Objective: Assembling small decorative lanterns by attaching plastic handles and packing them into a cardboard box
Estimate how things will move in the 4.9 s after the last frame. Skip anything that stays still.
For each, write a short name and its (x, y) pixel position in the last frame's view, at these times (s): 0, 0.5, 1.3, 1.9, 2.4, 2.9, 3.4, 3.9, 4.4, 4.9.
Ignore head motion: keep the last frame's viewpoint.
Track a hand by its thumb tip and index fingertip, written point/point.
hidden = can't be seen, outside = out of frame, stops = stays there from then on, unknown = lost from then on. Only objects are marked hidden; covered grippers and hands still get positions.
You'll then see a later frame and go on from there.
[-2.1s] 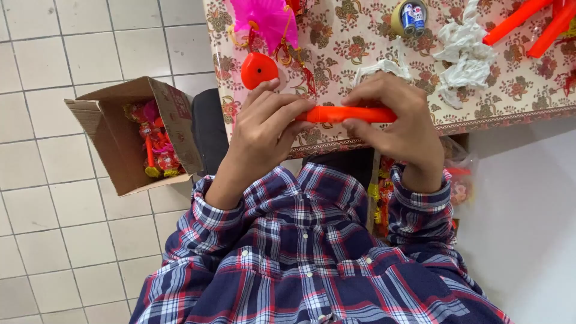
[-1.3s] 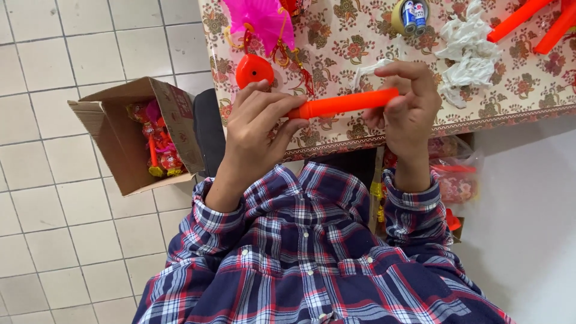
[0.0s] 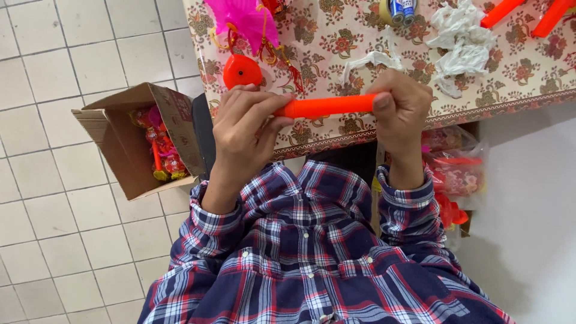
red lantern with pink roof: (245, 18) (245, 18) outside (288, 40) (267, 61) (275, 84) (276, 86) (277, 86) (280, 88) (267, 77)
orange plastic lantern handle: (328, 106) (342, 104) (421, 99) (515, 60) (341, 67) (337, 71) stops
crumpled white tissue: (461, 43) (461, 43) (461, 43) (461, 43) (461, 43) (458, 24) (441, 39) (425, 51) (378, 71) (297, 107)
left hand: (296, 115)/(290, 98) (307, 123)/(298, 105) (247, 15)/outside (240, 18)/(292, 19) (222, 57)/(270, 37) (232, 70)/(271, 46) (235, 75)/(270, 48) (262, 98)/(253, 63) (249, 79)/(266, 52) (265, 90)/(257, 52)
right hand: (383, 93)/(364, 100) (364, 87)/(351, 94) (421, 72)/(385, 85) (408, 71)/(423, 63) (333, 77)/(341, 63) (422, 49)/(442, 29) (427, 47)/(441, 27) (421, 52)/(427, 40) (360, 105)/(351, 55) (294, 110)/(304, 88)

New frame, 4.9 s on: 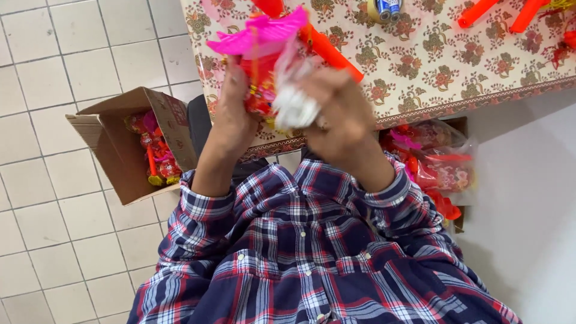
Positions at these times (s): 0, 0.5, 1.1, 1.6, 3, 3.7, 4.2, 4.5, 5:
red lantern with pink roof: (265, 67) (269, 79) (267, 72) (274, 76) (264, 74) (268, 78) (267, 71) (269, 68) (271, 68)
crumpled white tissue: (294, 97) (312, 73) (307, 99) (331, 102) (303, 107) (304, 95) (295, 113) (308, 90) (298, 101)
left hand: (263, 82)/(256, 46) (257, 98)/(236, 64) (228, 76)/(247, 34) (255, 81)/(257, 57) (237, 68)/(255, 74) (258, 87)/(252, 50) (242, 76)/(240, 44) (249, 76)/(241, 43) (266, 88)/(251, 55)
right hand: (292, 100)/(302, 77) (301, 86)/(317, 70) (298, 109)/(314, 80) (323, 102)/(336, 83) (291, 108)/(302, 89) (284, 101)/(310, 79) (280, 119)/(297, 94) (302, 90)/(312, 68) (282, 104)/(301, 76)

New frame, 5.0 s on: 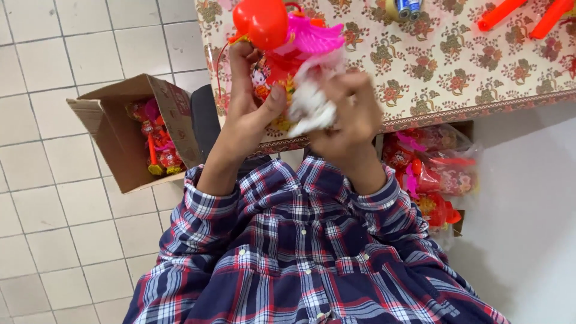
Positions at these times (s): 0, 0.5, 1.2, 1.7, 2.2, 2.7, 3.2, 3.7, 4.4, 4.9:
red lantern with pink roof: (286, 65) (283, 71) (291, 67) (297, 57) (308, 75) (265, 50) (324, 67) (312, 83) (317, 88) (312, 90)
orange plastic lantern handle: hidden (249, 33) (265, 42) (264, 35) (246, 33) (267, 36) (301, 40) stops
crumpled white tissue: (312, 101) (315, 104) (324, 97) (314, 101) (382, 89) (340, 113) (386, 93) (369, 109) (377, 109) (359, 115)
left hand: (281, 86)/(265, 51) (281, 88)/(267, 47) (310, 104)/(298, 60) (300, 106)/(297, 67) (284, 103)/(287, 47) (251, 85)/(258, 14) (327, 119)/(307, 40) (325, 122)/(289, 71) (332, 130)/(306, 83) (331, 124)/(297, 83)
right hand: (294, 103)/(316, 75) (304, 104)/(318, 78) (311, 99)/(327, 77) (310, 99)/(313, 77) (377, 86)/(368, 69) (335, 107)/(331, 91) (372, 87)/(380, 68) (371, 103)/(368, 91) (352, 109)/(378, 90) (340, 122)/(363, 102)

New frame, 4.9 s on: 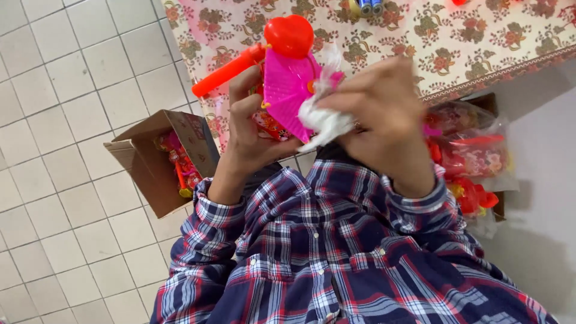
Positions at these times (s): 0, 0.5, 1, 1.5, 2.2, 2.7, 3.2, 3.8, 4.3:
red lantern with pink roof: (284, 99) (289, 87) (300, 96) (298, 110) (281, 129) (273, 106) (293, 122) (297, 108) (282, 105)
crumpled white tissue: (324, 115) (307, 118) (320, 153) (323, 111) (356, 59) (336, 76) (335, 86) (350, 57) (331, 77)
left hand: (312, 126)/(266, 96) (315, 118)/(275, 98) (322, 120)/(289, 108) (325, 135)/(304, 118) (282, 159)/(291, 104) (295, 148)/(267, 87) (306, 158)/(287, 113) (306, 122)/(274, 126) (302, 119)/(263, 124)
right hand: (308, 124)/(325, 102) (307, 121)/(306, 103) (310, 146)/(312, 128) (309, 107)/(318, 92) (336, 66)/(349, 46) (314, 91)/(319, 63) (316, 92)/(324, 67) (328, 66)/(346, 48) (307, 77)/(325, 58)

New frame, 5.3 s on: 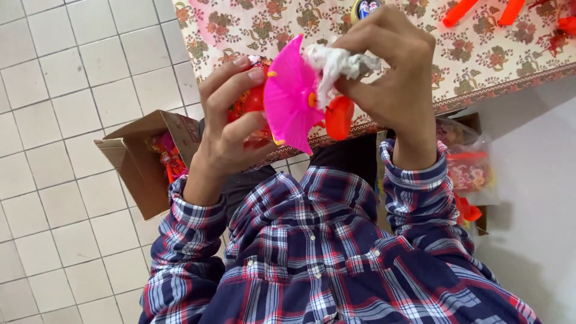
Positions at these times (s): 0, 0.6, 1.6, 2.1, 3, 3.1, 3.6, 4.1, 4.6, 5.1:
red lantern with pink roof: (279, 97) (272, 88) (277, 109) (277, 104) (215, 73) (207, 69) (159, 114) (193, 44) (223, 42) (216, 55)
orange plastic lantern handle: (250, 67) (250, 67) (250, 67) (261, 66) (281, 65) (289, 66) (226, 124) (226, 56) (239, 58) hidden
crumpled white tissue: (337, 67) (305, 114) (310, 97) (341, 42) (302, 43) stops
left hand: (307, 124)/(268, 113) (304, 121)/(264, 101) (303, 127)/(276, 122) (302, 126)/(264, 111) (184, 102)/(162, 46) (171, 102)/(147, 46) (91, 167)/(100, 127) (178, 40)/(163, 13) (217, 40)/(210, 27) (216, 65)/(208, 63)
right hand: (314, 74)/(328, 54) (296, 129)/(316, 99) (302, 90)/(313, 79) (323, 41)/(339, 39) (264, 81)/(263, 67) (282, 73)/(270, 56) (194, 118)/(178, 97) (236, 34)/(229, 10) (244, 44)/(237, 30) (236, 62)/(233, 65)

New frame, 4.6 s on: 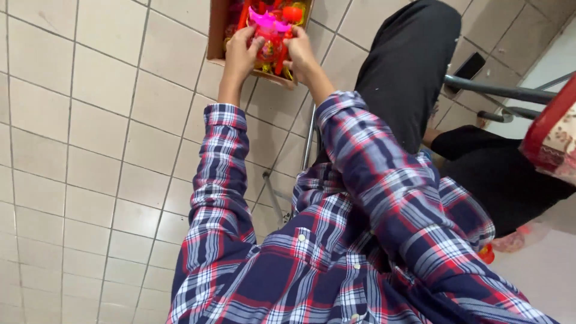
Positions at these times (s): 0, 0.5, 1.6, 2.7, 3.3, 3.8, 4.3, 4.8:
red lantern with pink roof: (269, 40) (262, 51) hidden hidden hidden (213, 174) stops
orange plastic lantern handle: hidden hidden hidden outside outside (275, 46) (272, 61) (302, 78)
left hand: (263, 37)/(256, 24) (259, 61)/(251, 60) unknown
right hand: (289, 41)/(282, 27) (279, 58)/(275, 61) (525, 38)/(533, 23) outside outside outside outside (314, 92)/(322, 71)

